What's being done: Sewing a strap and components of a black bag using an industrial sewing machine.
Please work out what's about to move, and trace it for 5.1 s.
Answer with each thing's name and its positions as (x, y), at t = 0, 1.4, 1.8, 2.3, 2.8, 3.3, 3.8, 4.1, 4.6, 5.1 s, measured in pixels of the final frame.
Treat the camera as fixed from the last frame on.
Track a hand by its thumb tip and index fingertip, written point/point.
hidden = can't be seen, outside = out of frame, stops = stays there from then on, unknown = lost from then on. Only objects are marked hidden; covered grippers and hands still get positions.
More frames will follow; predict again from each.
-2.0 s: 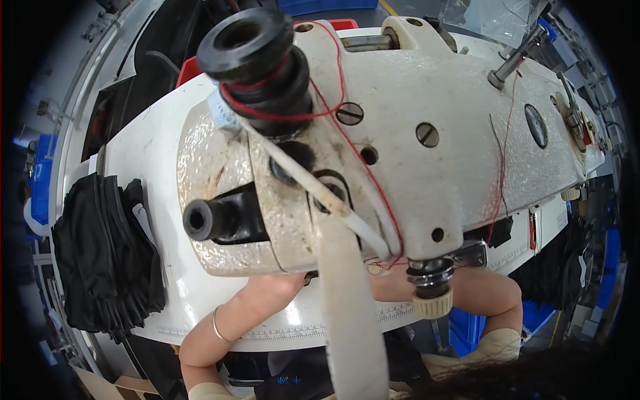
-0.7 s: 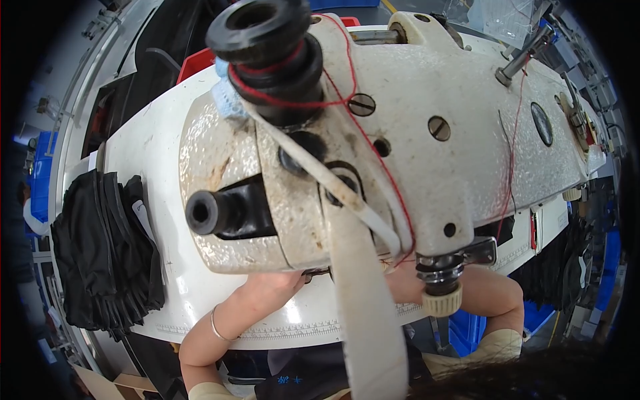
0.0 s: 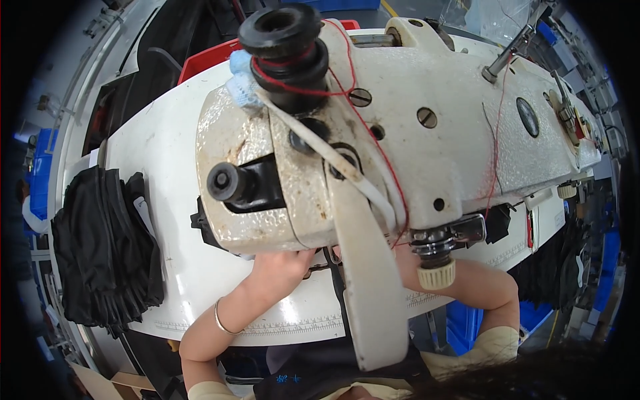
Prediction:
black zippered fabric bag: (207, 226) (242, 253) (238, 270) (240, 275) (235, 237) (288, 268) (271, 262) (272, 259) (296, 270) (296, 269)
narrow black strap: (338, 284) (345, 305) (344, 304) (349, 307) (341, 297) (345, 286) (335, 265) (341, 267) stops
left hand: (307, 259)/(318, 237) (311, 267)/(330, 248) (307, 272)/(321, 255) (312, 275)/(327, 258) (306, 257)/(310, 245) (318, 338)/(319, 333) (229, 265)/(234, 255) (281, 318)/(295, 305) (325, 335)/(337, 321) (322, 337)/(339, 320)
right hand: (343, 263)/(333, 245) (355, 263)/(343, 251) (361, 280)/(351, 264) (362, 283)/(349, 264) (357, 274)/(342, 268) (355, 349)/(340, 324) (364, 339)/(352, 326) (369, 340)/(359, 326) (368, 343)/(359, 329) (366, 346)/(357, 331)

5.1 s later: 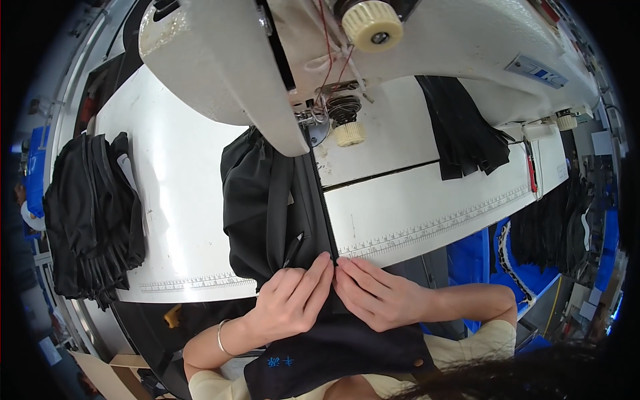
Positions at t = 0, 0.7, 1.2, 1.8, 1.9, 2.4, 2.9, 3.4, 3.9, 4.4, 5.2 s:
black zippered fabric bag: (274, 207) (242, 203) hidden hidden hidden hidden hidden (231, 201) (204, 204) (192, 204) (176, 178)
narrow black strap: (325, 210) (352, 229) (373, 244) (376, 251) (376, 252) (376, 227) (378, 239) (308, 250) (308, 218) (307, 235) (311, 228)
left hand: (307, 287)/(324, 264) (300, 258)/(319, 229) (294, 209)/(305, 172) (287, 190)/(288, 179) (287, 190)/(287, 180) (287, 199)/(298, 180) (279, 170)/(289, 157) (290, 250)/(306, 219) (264, 225)/(248, 190) (272, 184)/(264, 162) (275, 150)/(280, 115)
right hand: (358, 298)/(346, 279) (356, 276)/(341, 253) (348, 207)/(343, 201) (351, 205)/(351, 199) (350, 206)/(350, 200) (345, 143)/(349, 167) (343, 185)/(341, 174) (335, 304)/(302, 295) (279, 164)/(276, 170) (315, 222)/(293, 207) (342, 191)/(314, 177)

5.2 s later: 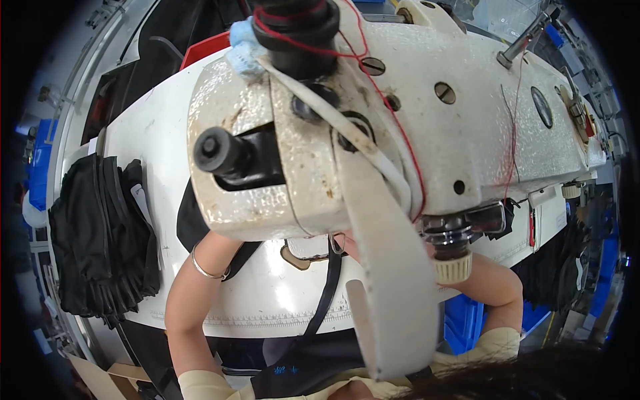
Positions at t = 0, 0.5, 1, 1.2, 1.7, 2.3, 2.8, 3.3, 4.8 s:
black zippered fabric bag: (197, 226) (216, 202) (227, 252) (229, 231) (221, 223) (232, 204) (236, 237) (235, 231) (220, 275)
narrow black strap: (329, 286) (338, 260) (341, 312) (341, 312) (341, 312) (341, 312) (341, 312) (341, 312) hidden
left hand: (296, 205)/(304, 172) (265, 259)/(265, 226) (196, 267)/(197, 256) (204, 278)/(204, 261) (185, 257)/(186, 238) (256, 256)/(250, 237) (178, 243)/(192, 229) (289, 251)/(295, 226) (291, 245)/(306, 229)
right hand: (358, 250)/(335, 239) (357, 307)/(339, 296) (310, 284)/(300, 269) (262, 231)/(255, 201) (246, 227)/(247, 198) (282, 253)/(274, 234) (281, 256)/(290, 252) (287, 290)/(273, 248) (357, 262)/(360, 260)

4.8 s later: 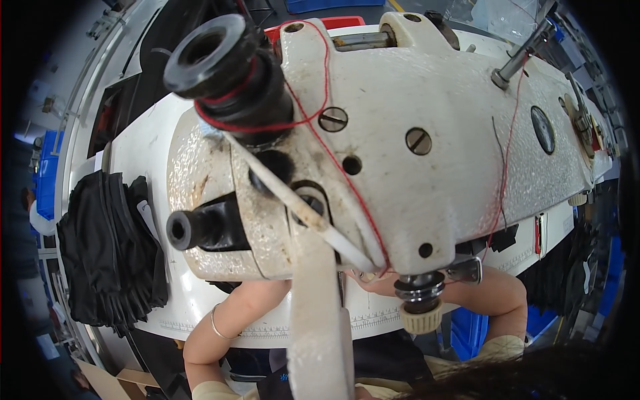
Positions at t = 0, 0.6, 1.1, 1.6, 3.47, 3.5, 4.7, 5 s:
black zippered fabric bag: (226, 286) (227, 287) (228, 289) (231, 273) (226, 252) (225, 250) (231, 269) (245, 279)
narrow black strap: hidden hidden hidden (331, 317) (331, 296) (331, 295) hidden hidden
left hand: (296, 257)/(310, 242) (295, 266)/(309, 246) (311, 275)/(325, 254) (309, 270)/(318, 248) (312, 247)/(322, 227) (311, 245)/(321, 226) (294, 270)/(307, 259) (317, 276)/(323, 254)
right hand: (362, 274)/(364, 272) (356, 282)/(359, 278) (361, 274)/(360, 270) (357, 273)/(339, 254) (352, 264)/(340, 251) (352, 262)/(340, 249) (363, 277)/(353, 268) (362, 283)/(354, 273)

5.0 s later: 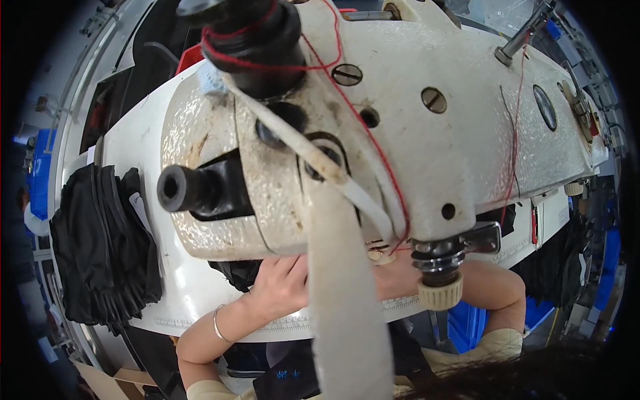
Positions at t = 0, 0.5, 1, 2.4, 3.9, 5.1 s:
black zippered fabric bag: (238, 273) (229, 257) (284, 260) (283, 275) (284, 261) (226, 243)
left hand: (311, 268)/(316, 245) (298, 248)/(312, 229) (316, 340)/(320, 330) (330, 325)/(336, 309) (320, 336)/(331, 321) (184, 214)/(199, 205)
right hand: (357, 273)/(349, 263) (362, 255)/(354, 248) (363, 315)/(349, 307) (368, 320)/(358, 309) (355, 330)/(345, 325) (364, 323)/(356, 319)

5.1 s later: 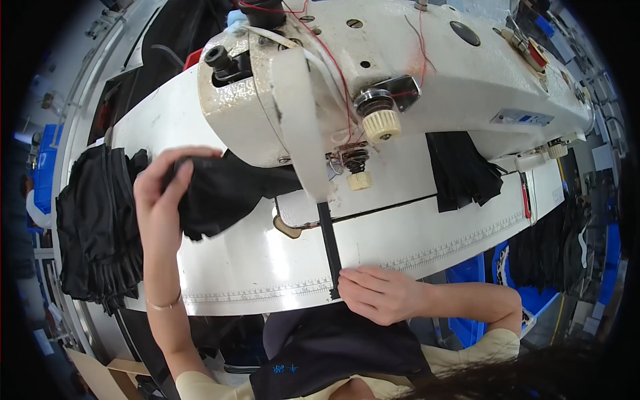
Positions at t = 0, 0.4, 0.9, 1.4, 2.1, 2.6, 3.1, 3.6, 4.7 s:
black zippered fabric bag: (225, 192) (280, 238) (275, 236) (236, 222) (227, 237) (227, 231) (270, 221) (276, 224) (280, 249)
narrow black strap: (330, 245) (334, 248) (329, 252) (327, 273) hidden hidden (329, 241) stops
left hand: (191, 162)/(204, 157) (323, 306)/(330, 289) (289, 306)/(311, 284) (300, 221)/(309, 196) (307, 229)/(313, 204) (305, 223)/(306, 195) (303, 302)/(309, 291) (306, 291)/(319, 280) (317, 299)/(330, 279)
right hand: (358, 295)/(350, 290) (360, 304)/(350, 292) (356, 304)/(348, 295) (341, 250)/(325, 241) (340, 230)/(333, 219) (341, 222)/(333, 216) (352, 281)/(338, 269) (357, 289)/(343, 278) (359, 294)/(351, 282)

